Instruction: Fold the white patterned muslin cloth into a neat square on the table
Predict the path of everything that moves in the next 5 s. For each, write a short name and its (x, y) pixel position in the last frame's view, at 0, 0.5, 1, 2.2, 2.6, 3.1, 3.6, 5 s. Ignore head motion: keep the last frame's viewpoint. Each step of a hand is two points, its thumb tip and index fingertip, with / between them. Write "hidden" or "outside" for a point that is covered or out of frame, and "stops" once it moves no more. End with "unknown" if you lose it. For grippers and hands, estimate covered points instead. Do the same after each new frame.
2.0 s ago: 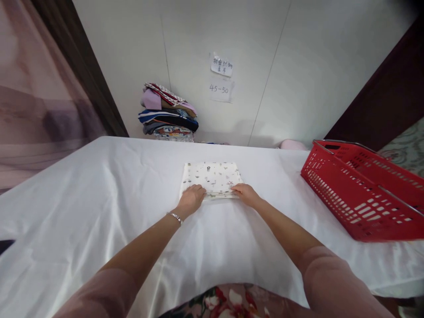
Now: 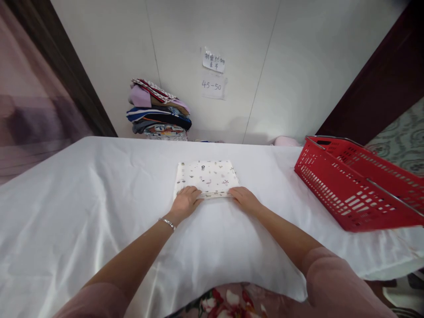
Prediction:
left hand: (202, 198)/(202, 195) (200, 197)/(201, 194) (199, 196)/(201, 194) (198, 199)/(201, 194) (195, 198)/(200, 194) (191, 200)/(196, 193) (193, 197)/(195, 193) (207, 198)/(209, 187)
right hand: (234, 199)/(227, 193) (236, 194)/(229, 192) (238, 193)/(232, 191) (239, 194)/(231, 190) (240, 192)/(232, 190) (239, 191)/(232, 189) (237, 183)/(232, 184) (238, 194)/(232, 194)

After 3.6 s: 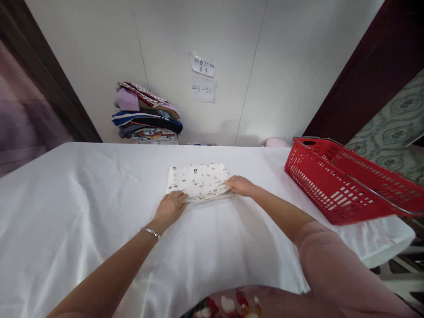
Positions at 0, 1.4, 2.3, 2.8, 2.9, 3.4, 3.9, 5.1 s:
left hand: (186, 202)/(188, 198) (200, 202)/(203, 191) (203, 206)/(207, 194) (185, 196)/(183, 189) (175, 194)/(176, 190) (166, 209)/(169, 201) (166, 207)/(168, 204) (176, 187)/(171, 182)
right hand: (231, 185)/(225, 187) (232, 196)/(226, 196) (216, 184)/(222, 175) unknown

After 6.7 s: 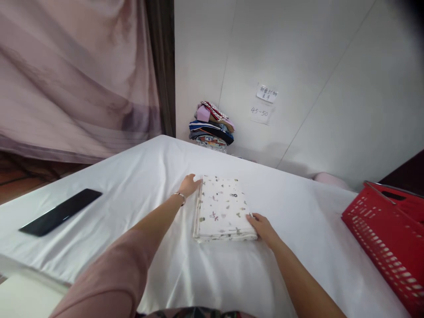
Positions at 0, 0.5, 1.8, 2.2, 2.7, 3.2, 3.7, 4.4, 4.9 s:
white patterned muslin cloth: (223, 207) (224, 210) (223, 212) stops
left hand: (203, 182)/(198, 179) (198, 225)/(196, 224) (196, 238)/(194, 240) (196, 244)/(195, 237) (195, 242)/(195, 238) (193, 246)/(195, 236) (196, 239)/(195, 236) (198, 232)/(194, 237) (200, 231)/(196, 236)
right hand: (247, 216)/(247, 219) (250, 221)/(252, 215) (203, 237)/(200, 236) (203, 238)/(200, 237) (202, 240)/(198, 238) (206, 235)/(202, 234) (203, 239)/(200, 235) (208, 234)/(206, 234) (209, 233)/(208, 232)

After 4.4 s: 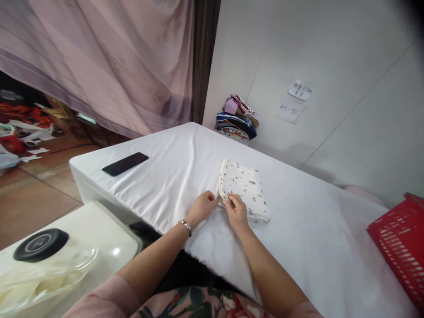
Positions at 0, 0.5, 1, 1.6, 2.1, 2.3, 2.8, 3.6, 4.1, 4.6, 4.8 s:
right hand: (226, 201)/(225, 201) (227, 199)/(226, 199) (224, 202)/(220, 197) (222, 206)/(217, 202) (235, 197)/(232, 193) (233, 186)/(227, 185) (227, 176)/(223, 177) (224, 173)/(223, 174) (228, 173)/(226, 168) (228, 167)/(227, 167) (226, 163)/(226, 166)

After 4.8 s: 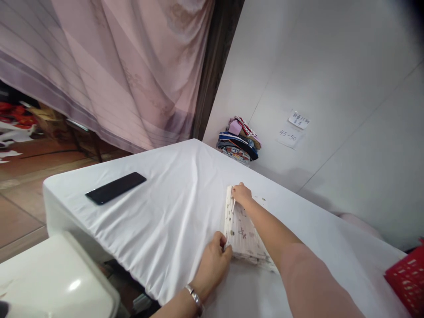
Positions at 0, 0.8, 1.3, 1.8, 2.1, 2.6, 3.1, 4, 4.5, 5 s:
white patterned muslin cloth: (250, 226) (250, 228) (248, 225) (250, 224) (252, 222) (253, 225) (256, 225) stops
left hand: (227, 248)/(226, 247) (227, 249)/(226, 249) (227, 250)/(226, 248) (226, 248)/(226, 247) (227, 246)/(226, 246) (229, 245)/(226, 238) (231, 243)/(228, 236) (237, 236)/(230, 233) (247, 226)/(240, 223) (240, 234)/(234, 228)
right hand: (235, 190)/(234, 193) (233, 187)/(231, 187) (231, 183)/(228, 183) (230, 195)/(231, 188) (230, 202)/(231, 196) (274, 227)/(273, 220) (279, 244)/(280, 233) (279, 264)/(282, 240) (278, 263)/(282, 239) (285, 262)/(283, 242)

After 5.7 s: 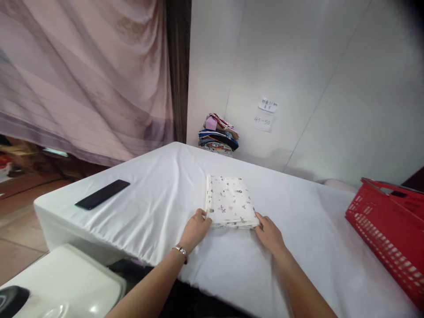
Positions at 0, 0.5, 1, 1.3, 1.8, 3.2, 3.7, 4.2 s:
white patterned muslin cloth: (229, 201) (227, 202) (229, 202) (233, 205) (240, 195) stops
left hand: (206, 220)/(206, 216) (205, 222)/(206, 219) (208, 205)/(204, 207) (217, 214)/(216, 212) (212, 192)/(215, 193) (212, 189)/(216, 188) (214, 189)/(216, 193) (208, 194)/(215, 190)
right hand: (259, 226)/(255, 213) (226, 205)/(228, 193) (242, 200)/(247, 192) (247, 200)/(249, 187) (238, 198)/(235, 198) (234, 199)/(232, 204) (235, 200)/(232, 203) (235, 211)/(230, 202)

